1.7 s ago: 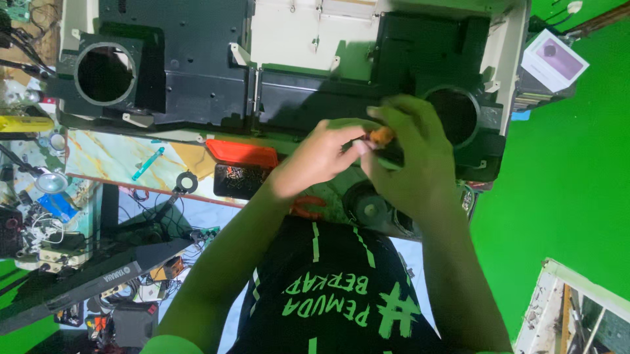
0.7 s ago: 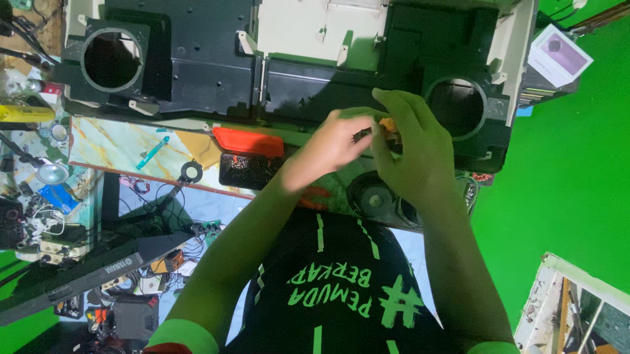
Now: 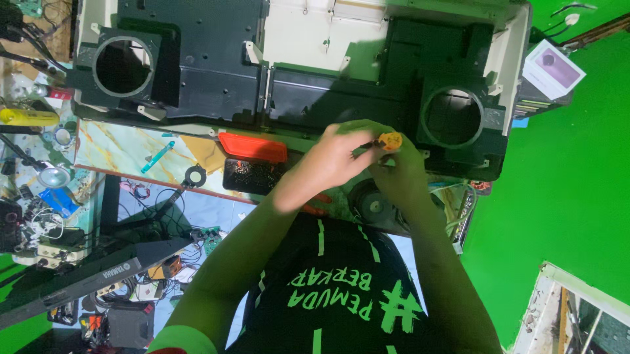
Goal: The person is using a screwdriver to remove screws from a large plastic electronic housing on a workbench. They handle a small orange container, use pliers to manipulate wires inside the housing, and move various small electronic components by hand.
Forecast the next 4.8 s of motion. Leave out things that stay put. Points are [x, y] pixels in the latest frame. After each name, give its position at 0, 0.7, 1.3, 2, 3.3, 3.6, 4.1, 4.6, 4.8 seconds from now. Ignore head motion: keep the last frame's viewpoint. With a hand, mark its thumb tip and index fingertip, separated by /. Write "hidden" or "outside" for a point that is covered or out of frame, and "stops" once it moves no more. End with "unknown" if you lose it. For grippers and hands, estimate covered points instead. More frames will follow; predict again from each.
orange and black screwdriver: [386, 142] [388, 135] [382, 139] [384, 137] [395, 135] [392, 139] [393, 135] [402, 152] [412, 154]
left hand: [378, 154]/[379, 138] [351, 131]/[358, 124] [342, 157]/[344, 143] [341, 153]/[341, 140] [339, 155]/[342, 142] [340, 157]/[342, 142] [340, 160]/[342, 143] [343, 152]/[348, 133] [343, 149]/[347, 140]
right hand: [374, 162]/[375, 145] [367, 148]/[365, 141] [365, 151]/[365, 145] [364, 143]/[363, 138] [364, 142]/[364, 140] [365, 145]/[365, 141] [366, 145]/[364, 140] [359, 150]/[358, 145] [362, 153]/[362, 148]

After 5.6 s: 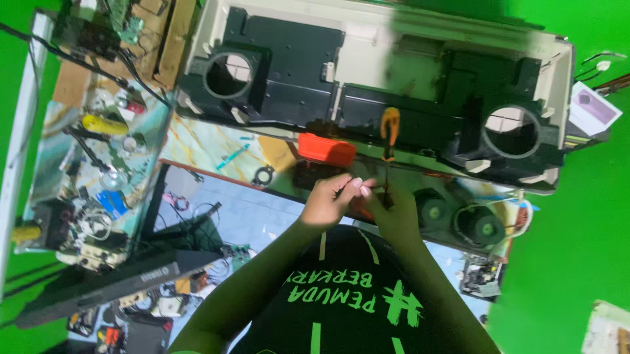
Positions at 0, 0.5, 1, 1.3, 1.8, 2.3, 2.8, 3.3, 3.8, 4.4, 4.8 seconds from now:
orange and black screwdriver: [389, 146] [328, 150] [383, 162] [394, 218] [451, 220] [532, 203] [495, 178] [487, 181] [458, 179] [470, 170] [477, 165]
left hand: [359, 182]/[364, 193] [318, 176]/[317, 183] [327, 193]/[331, 183] [329, 193]/[341, 187] [376, 196]/[381, 189] [432, 179]/[431, 157] [433, 177]/[431, 151] [432, 178]/[429, 152] [435, 175]/[431, 151] [473, 170]/[488, 156] [464, 170]/[476, 155]
right hand: [364, 190]/[365, 184] [322, 187]/[323, 182] [355, 188]/[350, 187] [349, 202]/[348, 199] [388, 200]/[390, 188] [474, 171]/[471, 167] [451, 163]/[452, 161] [447, 167]/[446, 164] [434, 180]/[430, 168] [433, 176]/[431, 166] [502, 173]/[519, 144]

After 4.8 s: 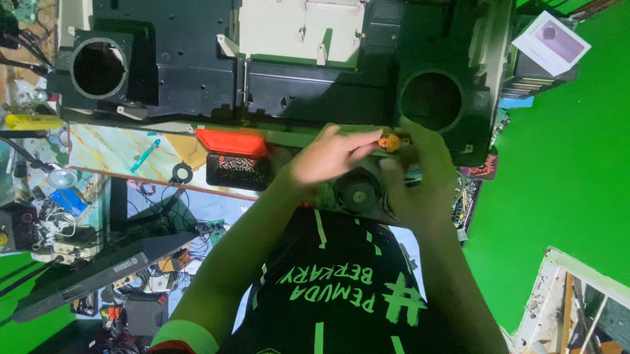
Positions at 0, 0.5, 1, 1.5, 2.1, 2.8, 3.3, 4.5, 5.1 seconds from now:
orange and black screwdriver: [387, 143] [379, 137] [381, 133] [383, 138] [377, 151] [389, 136] [396, 131] [401, 131] [430, 134]
left hand: [373, 149]/[385, 131] [380, 140]/[380, 130] [375, 144]/[387, 131] [369, 146]/[378, 126] [375, 158]/[388, 153] [378, 150]/[383, 138] [379, 143]/[387, 130] [385, 146]/[392, 119] [348, 152]/[352, 137]
right hand: [391, 161]/[406, 126] [380, 135]/[370, 117] [375, 136]/[380, 120] [375, 137]/[380, 110] [375, 161]/[366, 133] [382, 146]/[394, 123] [395, 147]/[402, 99] [375, 146]/[375, 137] [384, 144]/[384, 135]

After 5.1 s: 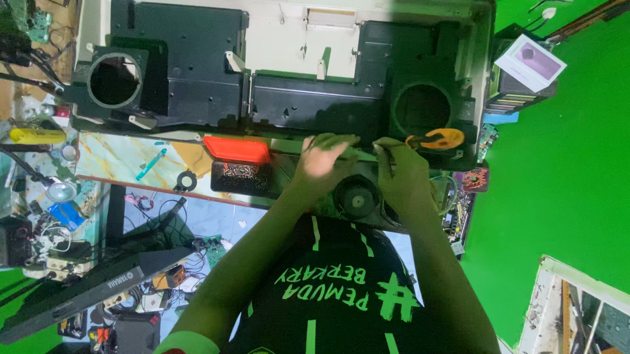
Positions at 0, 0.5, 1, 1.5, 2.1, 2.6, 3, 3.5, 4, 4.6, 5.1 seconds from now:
orange and black screwdriver: [419, 141] [454, 178] [310, 152] [253, 122] [301, 150] [331, 207] [371, 216] [448, 209] [460, 178] [421, 175] [419, 167]
left hand: [344, 162]/[348, 147] [351, 182]/[354, 171] [301, 197]/[308, 190] [244, 181]/[249, 177] [234, 184]/[243, 172] [254, 192]/[260, 178] [280, 193]/[287, 188] [353, 174]/[354, 160] [376, 160]/[376, 139] [384, 158]/[378, 138] [372, 159]/[380, 137]
right hand: [378, 150]/[378, 143] [387, 183]/[390, 176] [321, 196]/[319, 191] [252, 181]/[258, 174] [267, 178]/[268, 184] [284, 187]/[281, 186] [304, 200]/[305, 193] [376, 183]/[378, 172] [407, 156]/[408, 150] [394, 170]/[395, 156] [394, 163]/[397, 160]

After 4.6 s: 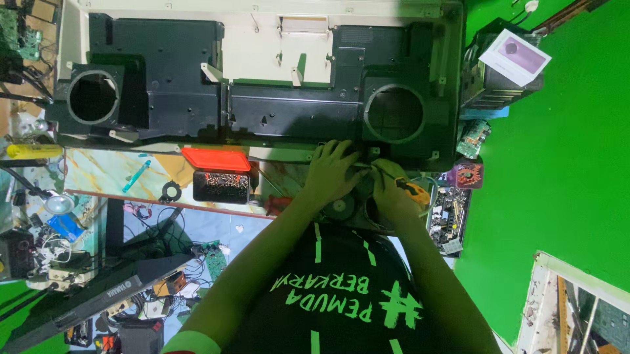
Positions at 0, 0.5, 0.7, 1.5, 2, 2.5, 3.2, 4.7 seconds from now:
orange and black screwdriver: [406, 186] [402, 178] [401, 169] [383, 161] [383, 150] [382, 153] [390, 152] [384, 157]
left hand: [364, 173]/[358, 153] [352, 174]/[359, 152] [352, 176]/[355, 146] [377, 167]/[384, 152] [377, 159]/[389, 140] [383, 167]/[384, 167] [380, 165]/[385, 147] [382, 168]/[388, 158]
right hand: [378, 182]/[379, 166] [377, 175]/[381, 171] [376, 169]/[376, 161] [385, 163]/[386, 154] [382, 156]/[385, 138] [380, 154]/[384, 141] [384, 159]/[390, 137] [383, 167]/[386, 138]

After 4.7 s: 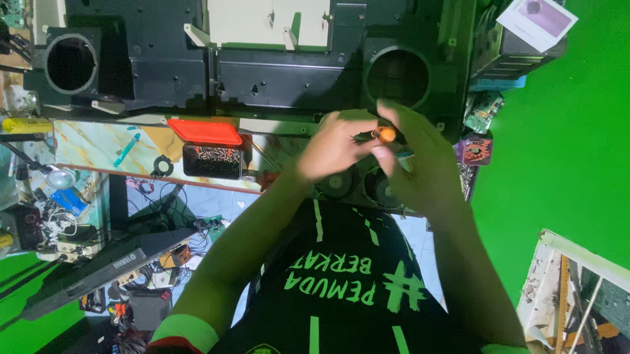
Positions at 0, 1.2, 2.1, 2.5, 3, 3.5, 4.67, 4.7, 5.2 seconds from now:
orange and black screwdriver: [383, 134] [393, 133] [375, 133] [378, 127] [377, 120] [406, 114] [470, 102] [474, 93] [336, 114]
left hand: [381, 146]/[388, 135] [382, 149]/[390, 144] [371, 140]/[381, 130] [373, 137]/[379, 128] [376, 131]/[380, 116] [367, 118]/[372, 109] [355, 143]/[360, 136] [354, 143]/[361, 134] [317, 149]/[325, 140]
right hand: [381, 144]/[384, 112] [387, 136]/[402, 100] [376, 148]/[392, 107] [414, 129]/[409, 103] [374, 139]/[377, 125] [378, 132]/[379, 124] [397, 130]/[401, 123] [401, 129]/[405, 123] [345, 160]/[347, 153]

